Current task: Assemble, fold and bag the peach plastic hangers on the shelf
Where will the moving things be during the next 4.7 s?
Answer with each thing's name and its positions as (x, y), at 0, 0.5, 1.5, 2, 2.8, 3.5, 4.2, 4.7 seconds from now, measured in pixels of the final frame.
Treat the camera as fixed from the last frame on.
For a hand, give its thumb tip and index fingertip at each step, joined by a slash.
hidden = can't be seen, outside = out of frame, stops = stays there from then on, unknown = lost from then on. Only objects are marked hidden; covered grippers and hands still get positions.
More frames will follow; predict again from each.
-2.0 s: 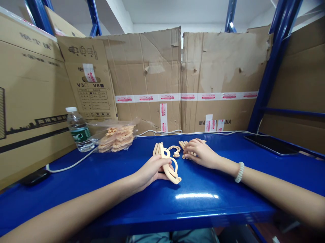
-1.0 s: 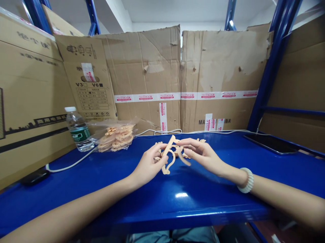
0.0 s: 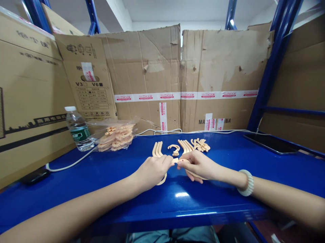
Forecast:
peach plastic hanger arm: (165, 163) (155, 172) (164, 157) (158, 147) (163, 151) (153, 161) (146, 147) (151, 152)
peach plastic hanger hook: (163, 180) (161, 177) (175, 152) (164, 138) (178, 143) (177, 148) (176, 154) (173, 147)
peach plastic hanger arm: (193, 173) (191, 147) (189, 143) stops
left hand: (172, 164)/(170, 167) (169, 155)/(168, 164) (167, 145)/(164, 145) (159, 136)/(157, 138) (159, 144)/(155, 131) (167, 168)/(165, 171) (156, 157)/(159, 159) (152, 158)/(156, 160)
right hand: (177, 162)/(180, 171) (188, 145)/(189, 152) (199, 140)/(190, 141) (168, 152)/(164, 153) (174, 160)/(173, 159) (168, 170)/(171, 168) (174, 159)/(173, 158) (178, 148)/(176, 148)

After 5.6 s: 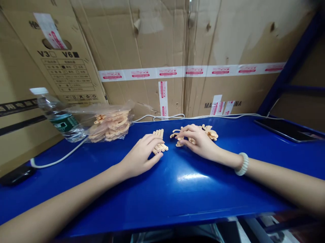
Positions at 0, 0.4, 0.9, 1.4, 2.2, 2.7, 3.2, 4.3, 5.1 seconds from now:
peach plastic hanger arm: (154, 140) (150, 128) stops
peach plastic hanger hook: (177, 136) (178, 135) (174, 124) stops
left hand: (162, 154)/(167, 145) (170, 170)/(173, 148) (171, 170)/(172, 149) (171, 171)/(172, 146) (167, 150)/(166, 133) (168, 149)/(166, 134) (164, 144)/(166, 134) (161, 143)/(165, 137) (160, 142)/(165, 137)
right hand: (180, 141)/(176, 139) (186, 133)/(180, 129) (208, 139)/(202, 136) (208, 146)/(197, 131) (174, 150)/(168, 134) (169, 131)/(165, 124) (205, 118)/(200, 117) (217, 134)/(207, 129) (219, 132)/(209, 121)

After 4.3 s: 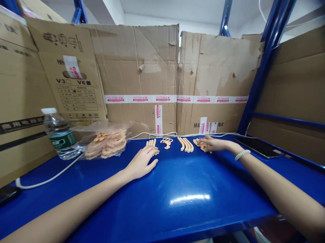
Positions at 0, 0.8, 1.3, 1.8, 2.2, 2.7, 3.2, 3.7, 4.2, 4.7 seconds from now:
peach plastic hanger arm: (147, 144) (147, 144) (147, 150) (147, 148) (148, 148) (155, 141) (161, 153) (154, 163) (153, 170) (154, 168)
peach plastic hanger hook: (168, 141) (168, 141) (168, 141) (166, 140) (168, 135) (174, 147) (182, 143) (174, 152) stops
left hand: (157, 159)/(160, 154) (156, 159)/(160, 154) (148, 154)/(152, 146) (149, 156)/(152, 151) (149, 150)/(150, 152) (157, 148)/(158, 146) (168, 164)/(161, 150) (170, 169)/(162, 168) (170, 170)/(162, 174) (170, 170)/(162, 174)
right hand: (205, 151)/(197, 146) (207, 149)/(198, 139) (190, 137)/(186, 135) (166, 144)/(165, 143) (167, 132)/(167, 133) (173, 146)/(172, 145) (174, 154)/(178, 149) (173, 163)/(172, 163) (171, 166)/(173, 165) (172, 167)/(175, 165)

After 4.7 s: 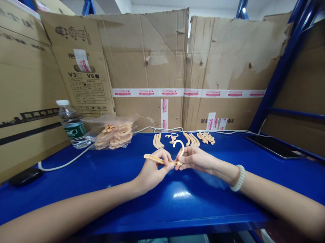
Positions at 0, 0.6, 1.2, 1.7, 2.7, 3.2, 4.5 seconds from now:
peach plastic hanger arm: (158, 160) (157, 159) (160, 149) (161, 150) (161, 150) (160, 151) (162, 154)
peach plastic hanger hook: (181, 146) (182, 145) (183, 145) (176, 145) (175, 144) (176, 147) (175, 150)
peach plastic hanger arm: (197, 140) (197, 140) (197, 140) (193, 138) (182, 133) (190, 147) (185, 148)
left hand: (174, 163)/(166, 166) (173, 163)/(165, 167) (174, 159)/(166, 154) (178, 163)/(169, 157) (178, 164)/(170, 157) (177, 165)/(169, 158) (177, 168)/(170, 161)
right hand: (177, 160)/(179, 159) (175, 160)/(179, 159) (173, 159)/(179, 158) (185, 138)/(183, 139) (195, 132)/(192, 132) (182, 161)/(181, 150) (179, 165)/(181, 159)

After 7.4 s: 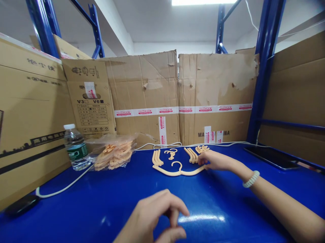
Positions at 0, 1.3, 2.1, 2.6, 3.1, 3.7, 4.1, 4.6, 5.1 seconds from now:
peach plastic hanger hook: (178, 165) (174, 161) stops
peach plastic hanger arm: (193, 173) (190, 170) (189, 169) stops
left hand: (180, 219)/(187, 210) (154, 177)/(161, 173) (152, 171)/(152, 173) (152, 170)/(152, 172) (150, 170)/(151, 169) (148, 170)/(150, 170) (148, 171)/(150, 171) (146, 170)/(149, 169) (146, 167)/(147, 163)
right hand: (208, 167)/(199, 166) (202, 170)/(201, 170) (202, 167)/(203, 167) (201, 166)/(201, 166) (205, 167)/(206, 165) (204, 169)/(210, 171) (202, 167)/(209, 171) (203, 167)/(209, 171) (207, 166)/(210, 172)

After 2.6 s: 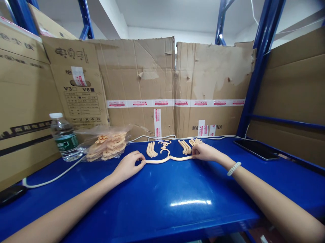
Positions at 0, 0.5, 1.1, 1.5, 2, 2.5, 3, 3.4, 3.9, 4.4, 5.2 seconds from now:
peach plastic hanger arm: (148, 150) (148, 150) (148, 150) (148, 150) (148, 150) (148, 150) (148, 150) (148, 150) (148, 150) (148, 151) (141, 141)
left hand: (146, 160)/(145, 162) (144, 160)/(145, 159) (141, 161)/(144, 160) (142, 161)/(144, 161) (140, 160)/(143, 159) (140, 157)/(141, 154) (141, 156)/(144, 156) (138, 152)/(141, 153) (143, 152)/(145, 149) (144, 155)/(150, 154) (145, 145)/(148, 146)
right hand: (193, 157)/(193, 157) (196, 157)/(198, 156) (196, 160)/(201, 161) (194, 158)/(201, 161) (195, 157)/(200, 161) (199, 156)/(201, 162) (198, 157)/(201, 162) (198, 157)/(201, 162) (187, 147)/(190, 149) (169, 143)/(166, 141) (169, 133)/(170, 137)

